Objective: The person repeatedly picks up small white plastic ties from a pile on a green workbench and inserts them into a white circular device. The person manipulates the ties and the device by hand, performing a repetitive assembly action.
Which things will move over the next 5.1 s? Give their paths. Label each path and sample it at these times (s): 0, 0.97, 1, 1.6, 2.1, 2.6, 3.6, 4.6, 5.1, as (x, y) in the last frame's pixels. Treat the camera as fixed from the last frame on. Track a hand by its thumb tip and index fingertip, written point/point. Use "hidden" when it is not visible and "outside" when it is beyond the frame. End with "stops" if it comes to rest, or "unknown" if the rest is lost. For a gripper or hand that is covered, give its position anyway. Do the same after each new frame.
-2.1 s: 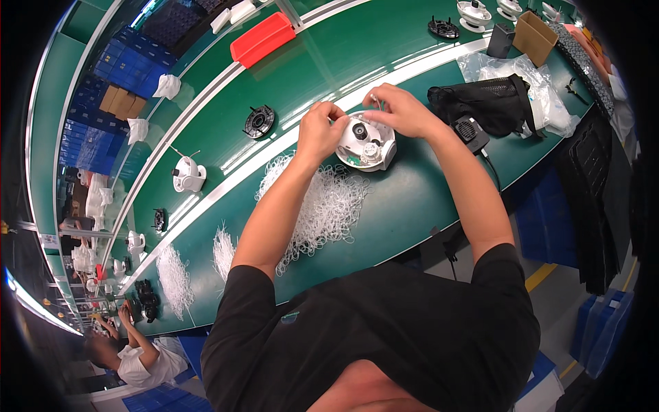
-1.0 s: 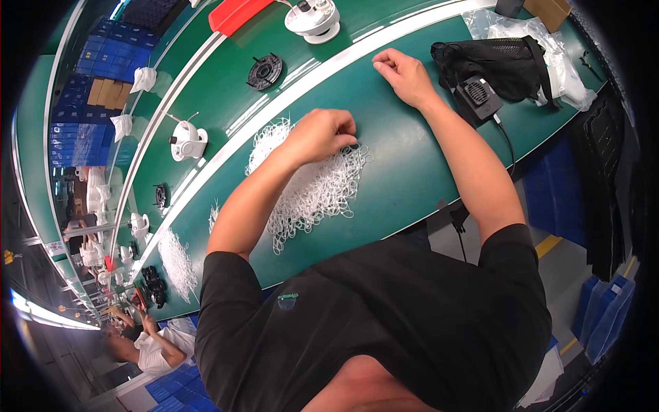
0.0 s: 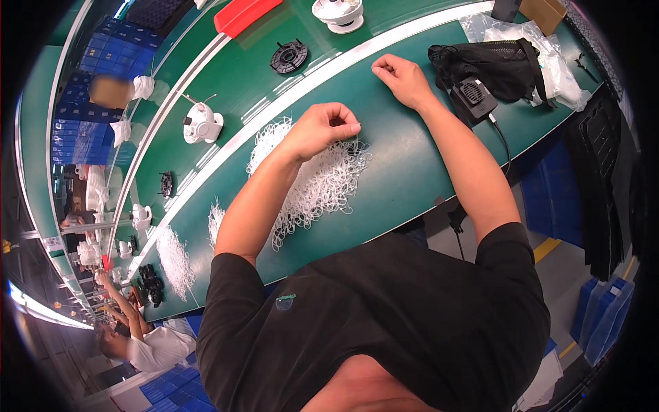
white circular device: (202, 124) (210, 111) (211, 109) (322, 87) (350, 98) (352, 98) (356, 96) (357, 98) (277, 33)
small white plastic loop tie: (358, 131) hidden hidden hidden (320, 78) (334, 58) hidden hidden hidden
left hand: (359, 129)/(352, 128) (201, 117)/(209, 119) (203, 116)/(211, 117) (309, 88)/(314, 93) (316, 77)/(316, 77) (327, 58)/(327, 51) (340, 78)/(350, 73) (334, 79)/(324, 80) (264, 44)/(272, 44)
right hand: (376, 70)/(378, 69) (371, 71)/(370, 68) (369, 72)/(369, 69) (345, 50)/(350, 53) (353, 55)/(348, 57) (350, 61)/(347, 62) (379, 48)/(371, 54) (400, 44)/(390, 49) (382, 62)/(384, 60)

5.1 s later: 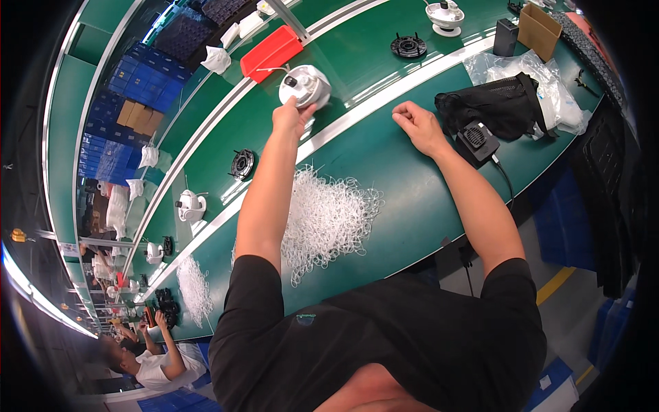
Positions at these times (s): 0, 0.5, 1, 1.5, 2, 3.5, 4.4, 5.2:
white circular device: (191, 206) (191, 206) (191, 206) (191, 206) (191, 206) (228, 149) (375, 145) (371, 144)
small white plastic loop tie: hidden hidden (358, 177) (340, 144) (352, 152) hidden hidden (370, 108)
left hand: (293, 96)/(300, 96) (350, 170)/(342, 163) (354, 178)/(353, 174) (339, 146)/(338, 147) (349, 157)/(350, 159) (226, 162)/(233, 159) (356, 142)/(357, 145) (366, 113)/(366, 109)
right hand: (395, 115)/(397, 113) (394, 119)/(395, 117) (395, 119)/(396, 118) (373, 134)/(373, 126) (355, 153)/(356, 149) (331, 170)/(332, 151) (386, 100)/(385, 100) (375, 112)/(377, 113)

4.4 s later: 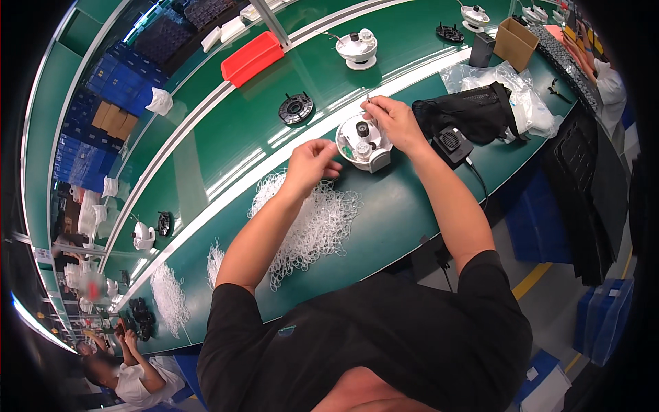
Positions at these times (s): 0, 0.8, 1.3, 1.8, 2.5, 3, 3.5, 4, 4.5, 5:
white circular device: (364, 142) (361, 142) (356, 142) (358, 143) (359, 143) (284, 99) (315, 73) stops
left hand: (336, 145)/(337, 149) (348, 118)/(347, 114) (345, 127)/(343, 123) (339, 131)/(338, 127) (335, 135)/(335, 140) (272, 104)/(278, 109) (326, 181)/(320, 174) (323, 156)/(326, 155) (335, 156)/(319, 160) (323, 161)/(323, 158)
right hand: (368, 106)/(366, 107) (357, 117)/(358, 118) (356, 105)/(353, 107) (356, 129)/(355, 125) (385, 98)/(378, 100) (368, 123)/(369, 121) (367, 131)/(368, 127) stops

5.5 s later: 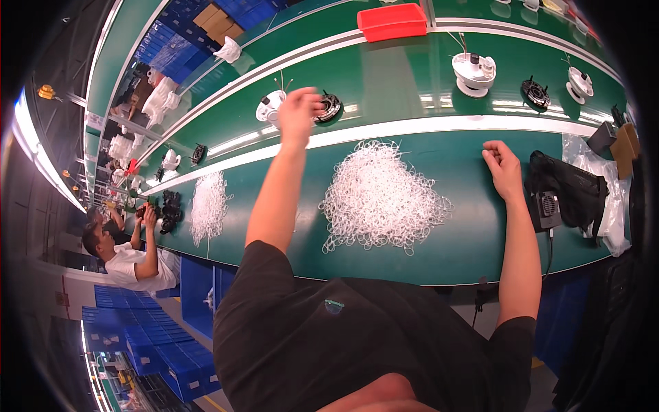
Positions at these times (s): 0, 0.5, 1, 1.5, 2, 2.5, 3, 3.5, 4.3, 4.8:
white circular device: (272, 107) (283, 106) (336, 90) (479, 158) (475, 159) (474, 160) (471, 160) (470, 159) (465, 158) (420, 73)
small white plastic loop tie: hidden hidden hidden hidden (470, 105) (476, 123) (473, 127) hidden hidden hidden
left hand: (310, 95)/(312, 91) (267, 108)/(275, 113) (323, 102)/(330, 101) (453, 148)/(450, 152) (465, 105)/(465, 101) (474, 126)/(473, 123) (470, 135)/(466, 135) (462, 138)/(465, 136) (459, 131)/(451, 120) (395, 77)/(403, 80)
right hand: (486, 153)/(487, 147) (485, 152)/(487, 147) (457, 134)/(458, 121) (491, 129)/(491, 125) (482, 129)/(477, 126) (483, 131)/(478, 129) (479, 132)/(475, 124) (494, 129)/(488, 132) (494, 138)/(493, 132) (495, 145)/(494, 144)

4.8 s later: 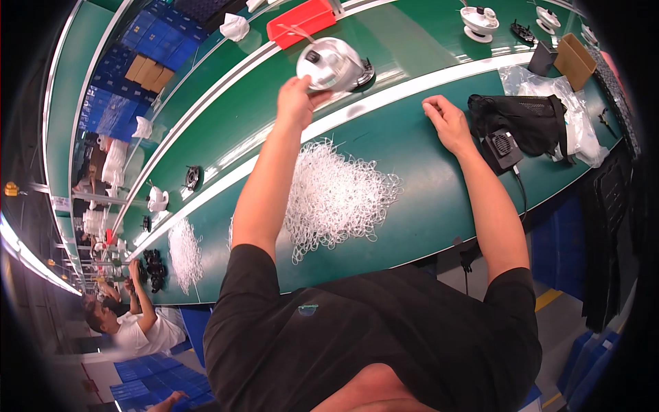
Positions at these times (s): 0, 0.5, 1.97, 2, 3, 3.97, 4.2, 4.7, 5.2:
white circular device: (327, 65) (311, 62) stops
white circular device: (157, 200) (157, 200) (157, 200) (157, 200) (157, 200) (181, 174) (182, 172) (198, 133) (375, 137)
left hand: (308, 77)/(317, 77) (305, 98)/(302, 103) (354, 113)/(357, 114) (355, 114)/(358, 116) (303, 164)/(306, 159) (173, 180)/(183, 184) (180, 178)/(184, 178) (204, 148)/(209, 141) (360, 137)/(367, 129)
right hand: (427, 105)/(427, 104) (424, 110)/(425, 109) (382, 126)/(382, 117) (379, 128)/(379, 119) (354, 149)/(350, 143) (422, 158)/(422, 158) (418, 161)/(418, 158) (341, 166)/(338, 156) (408, 106)/(410, 100)

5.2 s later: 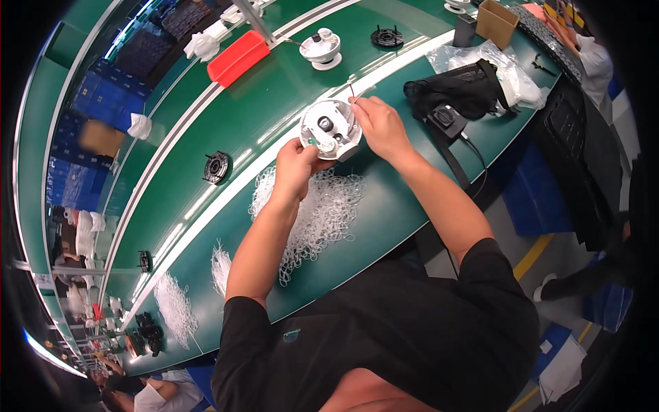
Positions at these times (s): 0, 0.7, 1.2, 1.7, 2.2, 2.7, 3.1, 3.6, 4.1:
white circular device: (331, 130) (359, 129) (360, 128) (359, 129) (357, 130) (359, 129) (359, 134) (352, 131) (234, 104)
left hand: (316, 147)/(321, 139) (336, 135)/(339, 137) (326, 95)/(327, 91) (340, 100)/(338, 98) (345, 106)/(341, 110) (341, 120)/(345, 114) (340, 119)/(340, 116) (329, 121)/(326, 121) (227, 116)/(234, 115)
right hand: (354, 107)/(354, 102) (361, 96)/(357, 97) (353, 102)/(350, 104) (353, 104)/(349, 105) (351, 103)/(346, 100) (364, 89)/(359, 96) (360, 114)/(359, 110) (371, 91)/(372, 90) (373, 106)/(373, 102)

